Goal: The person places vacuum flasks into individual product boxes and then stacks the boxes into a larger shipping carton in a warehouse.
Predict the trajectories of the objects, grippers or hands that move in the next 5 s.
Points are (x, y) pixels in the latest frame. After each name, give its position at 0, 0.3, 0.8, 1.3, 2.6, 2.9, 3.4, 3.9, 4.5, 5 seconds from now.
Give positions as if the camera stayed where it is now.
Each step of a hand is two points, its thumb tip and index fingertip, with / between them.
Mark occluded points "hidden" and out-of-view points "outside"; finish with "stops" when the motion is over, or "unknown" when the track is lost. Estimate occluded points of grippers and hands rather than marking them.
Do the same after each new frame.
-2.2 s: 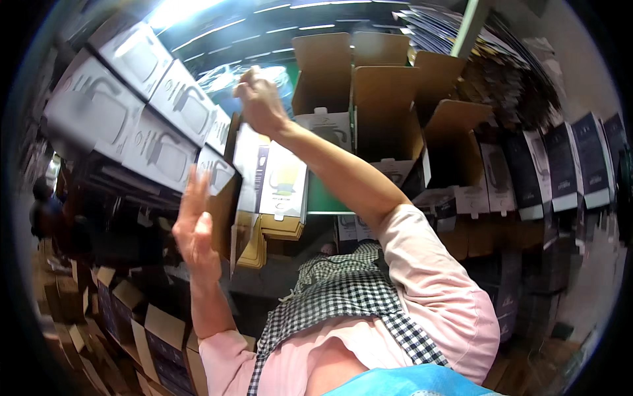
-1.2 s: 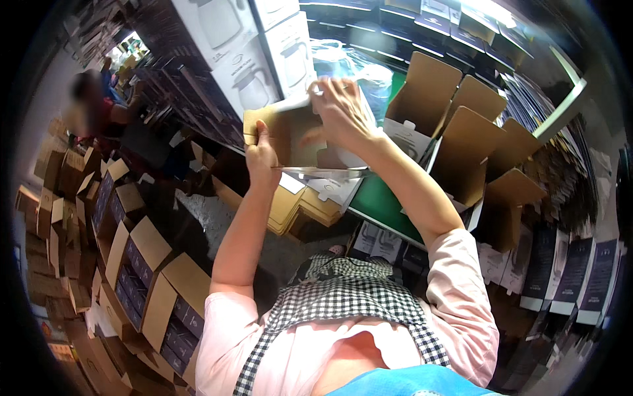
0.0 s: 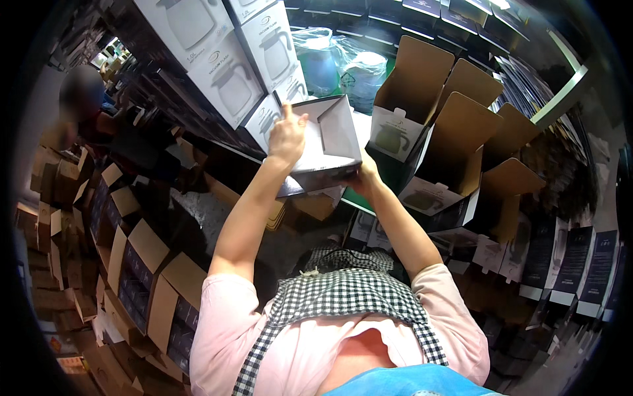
purple and white flask box with a tear beside the lid logo: (321, 148) (304, 181) (390, 168) (397, 162) (397, 149) (397, 164) (390, 157) (390, 157) (390, 157) (379, 174)
blue vacuum flask in a clear plastic bag: (362, 79) (362, 79) (362, 79) (368, 66) (401, 143) stops
blue vacuum flask in a clear plastic bag: (318, 64) (318, 64) (318, 64) (318, 64) (318, 64) (337, 65) (333, 53) (469, 125) (451, 167) (451, 167)
left hand: (311, 126)/(282, 108) (227, 210)/(230, 184) (356, 168)/(359, 159) (362, 89)/(346, 75) (358, 86)/(359, 86) (334, 74)/(308, 59) (287, 49)/(287, 53) (451, 110)/(458, 99) (385, 125)/(378, 96) (355, 158)/(357, 147)
right hand: (354, 143)/(337, 150) (319, 237)/(351, 193) (384, 219)/(389, 208) (381, 189)/(381, 179) (382, 175)/(387, 161) (378, 186)/(385, 174) (388, 175)/(395, 160) (421, 192)/(423, 181) (428, 191)/(432, 186) (360, 186)/(381, 152)

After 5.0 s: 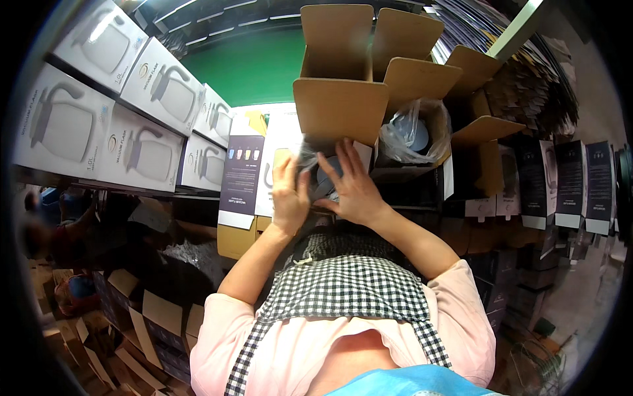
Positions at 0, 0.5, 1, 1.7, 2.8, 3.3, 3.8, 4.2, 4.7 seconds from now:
purple and white flask box with a tear beside the lid logo: (336, 170) (336, 178) (333, 175) (333, 177) (335, 181) (335, 179) (333, 180) (333, 188) (333, 188)
left hand: (302, 171)/(299, 158) (345, 190)/(336, 160) (310, 207)/(309, 180) (307, 206)/(307, 187) (322, 200)/(321, 191) (322, 173)/(300, 145) (317, 174)/(300, 146) (374, 152)/(361, 119) (383, 130)/(379, 112)
right hand: (320, 199)/(327, 154) (369, 120)/(375, 107) (347, 216)/(346, 183) (329, 221)/(330, 189) (335, 220)/(328, 212) (334, 221)/(329, 214) (330, 220)/(329, 216) (404, 183)/(428, 169) (393, 136)/(423, 114)

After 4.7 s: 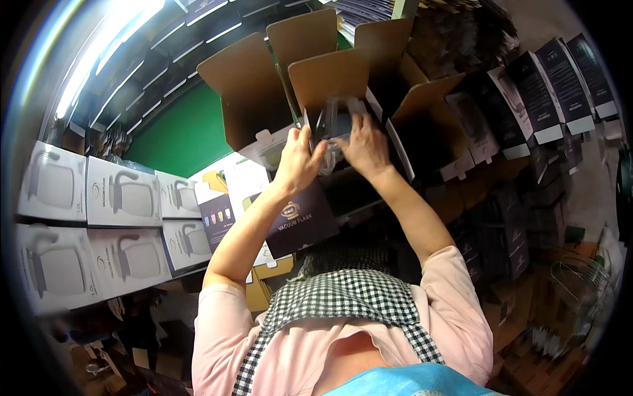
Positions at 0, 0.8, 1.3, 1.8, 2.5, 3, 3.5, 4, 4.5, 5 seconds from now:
left hand: (322, 145)/(312, 129) (359, 157)/(357, 130) (335, 169)/(313, 133) (329, 164)/(334, 150) (330, 175)/(330, 158) (336, 163)/(334, 151) (337, 145)/(328, 123) (340, 146)/(328, 123) unknown
right hand: (336, 143)/(356, 109) (358, 135)/(370, 121) (369, 161)/(379, 138) (370, 161)/(376, 143) (370, 171)/(374, 144) (354, 178)/(358, 162) (355, 172)/(352, 161) (357, 174)/(355, 167) (350, 173)/(351, 164) (353, 177)/(354, 170)

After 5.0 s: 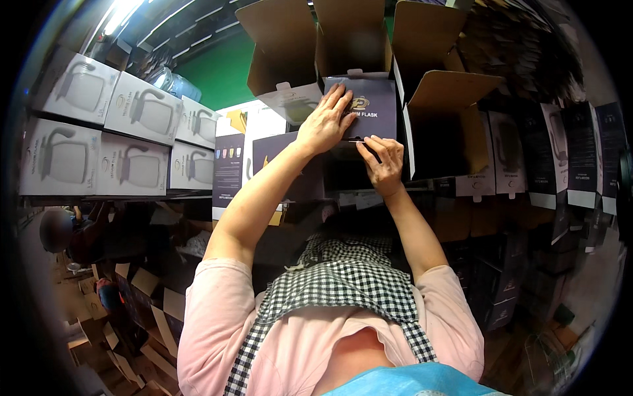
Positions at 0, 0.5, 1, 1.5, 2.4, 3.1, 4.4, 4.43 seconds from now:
blue vacuum flask in a clear plastic bag: (179, 88) (179, 88) (179, 88) (179, 88) (179, 88) (182, 78) (248, 30) (255, 31)
right hand: (360, 152)/(362, 144) (364, 152)/(359, 145) (360, 148)/(361, 140) (359, 151)/(362, 143) (362, 140)/(373, 130) (382, 153)/(389, 139) (291, 98)/(291, 96) (292, 100)/(291, 97)

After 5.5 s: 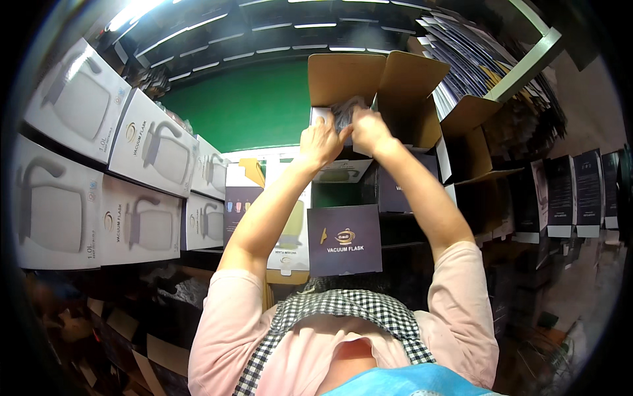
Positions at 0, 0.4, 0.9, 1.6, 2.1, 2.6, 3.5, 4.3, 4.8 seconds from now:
left hand: (349, 130)/(335, 116) (359, 140)/(347, 116) (325, 147)/(319, 123) (324, 160)/(324, 143) (324, 160)/(322, 144) (326, 163)/(322, 148) (344, 162)/(342, 155) (338, 130)/(320, 107) (299, 152)/(293, 146)
right hand: (353, 129)/(356, 121) (366, 85)/(374, 79) (356, 151)/(353, 126) (364, 156)/(362, 139) (375, 156)/(365, 143) (376, 160)/(367, 147) (347, 169)/(349, 166) (351, 165)/(350, 161) (382, 189)/(387, 185)

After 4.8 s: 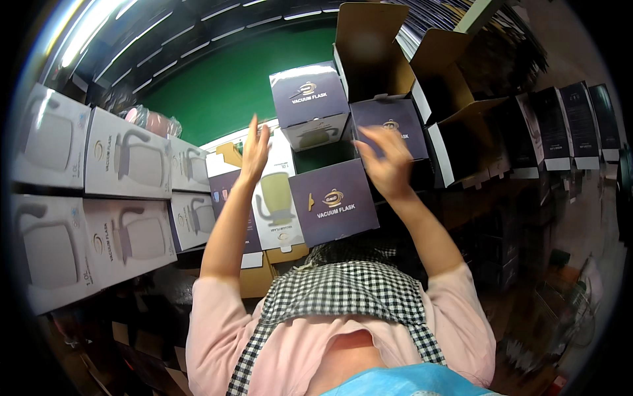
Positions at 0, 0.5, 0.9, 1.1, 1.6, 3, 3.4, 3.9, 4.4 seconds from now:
purple and white flask box with a tear beside the lid logo: (333, 202) (335, 201) (355, 233) (364, 232) (364, 232) (376, 226) (291, 339) (266, 383) outside
purple and white flask box with a scuffed lid logo: (392, 130) (392, 130) (392, 130) (392, 137) (387, 153) (348, 140) (264, 245) (239, 348) (187, 382)
purple and white flask box: (310, 102) (310, 102) (310, 102) (310, 102) (310, 102) (322, 89) (223, 208) (214, 348) (155, 375)
left hand: (270, 124)/(264, 120) (286, 177)/(300, 183) (307, 212)/(316, 218) (313, 173)/(310, 170) (364, 171)/(344, 171) (368, 246)/(367, 237) (284, 356)/(272, 345) (262, 391)/(258, 385) outside/(226, 394)
right hand: (362, 141)/(366, 136) (405, 175)/(397, 178) (387, 203)/(381, 199) (414, 161)/(421, 152) (410, 175)/(414, 177) (317, 61)/(321, 60) (306, 125)/(301, 111) (197, 276)/(201, 268) (139, 345)/(148, 345)

